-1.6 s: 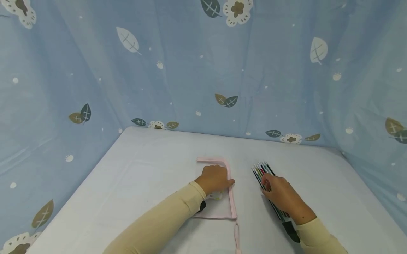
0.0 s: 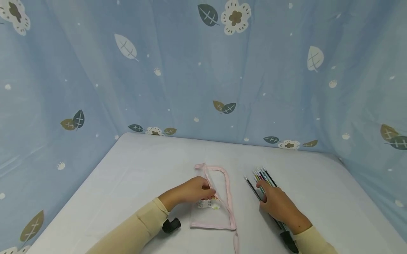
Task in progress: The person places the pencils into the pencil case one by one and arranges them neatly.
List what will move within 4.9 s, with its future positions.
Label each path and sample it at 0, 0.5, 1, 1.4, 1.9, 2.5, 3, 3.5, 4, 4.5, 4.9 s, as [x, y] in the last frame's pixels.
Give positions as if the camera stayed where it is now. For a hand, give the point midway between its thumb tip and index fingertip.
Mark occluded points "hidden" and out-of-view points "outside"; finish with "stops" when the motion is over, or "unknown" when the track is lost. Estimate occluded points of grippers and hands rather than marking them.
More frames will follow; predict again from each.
black striped pencil: [260, 200] [256, 196] [242, 181] [238, 177] [237, 179] [234, 184] [231, 188] [226, 196] [223, 198] [223, 200] [220, 200]
left hand: [212, 197] [212, 197] [211, 199] [210, 199] [210, 198] [212, 198] [212, 198] [212, 198] [212, 195] [208, 186] [208, 187]
right hand: [259, 196] [252, 190] [238, 180] [234, 172] [235, 170] [238, 166] [234, 170] [227, 175] [221, 178] [221, 178] [216, 180]

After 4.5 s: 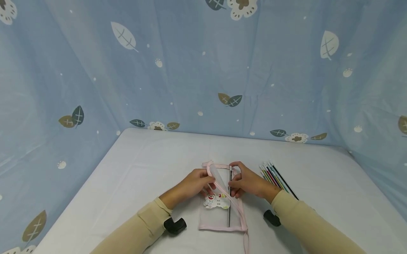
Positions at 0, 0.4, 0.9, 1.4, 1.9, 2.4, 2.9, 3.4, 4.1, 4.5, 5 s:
right hand: [227, 175] [223, 176] [222, 177] [228, 177] [244, 175] [256, 170] [263, 169] [264, 175] [264, 181] [263, 183] [264, 180]

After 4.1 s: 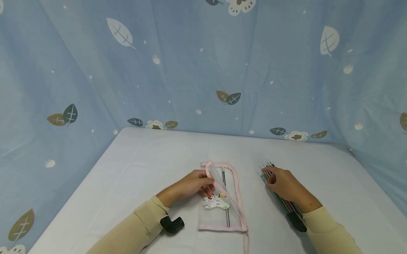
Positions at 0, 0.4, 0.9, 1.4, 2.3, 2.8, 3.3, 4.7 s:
teal pencil: [273, 193] [273, 193] [271, 193] [271, 189] [269, 184] [263, 181] [256, 181] [245, 190]
right hand: [264, 180] [263, 182] [263, 179] [264, 174] [265, 166] [259, 158] [260, 153] [245, 165]

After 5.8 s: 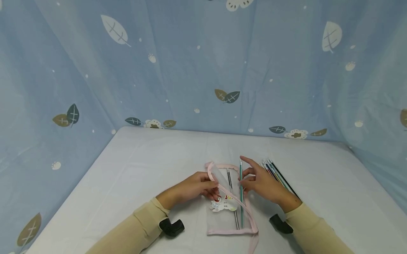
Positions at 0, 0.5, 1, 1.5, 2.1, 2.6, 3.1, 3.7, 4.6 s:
right hand: [239, 170] [234, 173] [231, 175] [228, 177] [228, 177] [231, 179] [247, 172] [258, 168] [261, 171]

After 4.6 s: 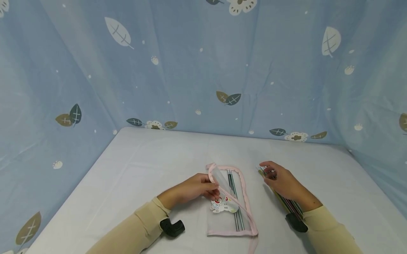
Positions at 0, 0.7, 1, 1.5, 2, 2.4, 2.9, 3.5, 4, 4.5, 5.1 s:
yellow pencil: [276, 193] [269, 192] [268, 192] [268, 188] [269, 183] [267, 181] [260, 181] [251, 183] [248, 190] [245, 195] [242, 199]
right hand: [262, 173] [259, 178] [259, 178] [260, 174] [262, 166] [263, 161] [262, 158] [251, 161] [246, 168] [241, 174] [234, 177]

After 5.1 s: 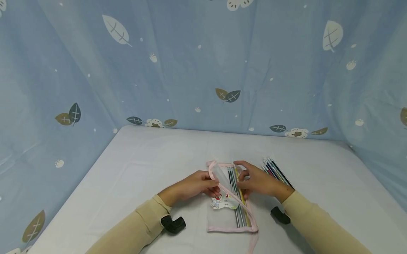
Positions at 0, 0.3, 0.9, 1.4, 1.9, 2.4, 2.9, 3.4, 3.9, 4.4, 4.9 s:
right hand: [234, 174] [232, 175] [231, 176] [230, 176] [230, 175] [240, 173] [254, 168] [262, 166] [266, 165] [262, 173] [261, 175]

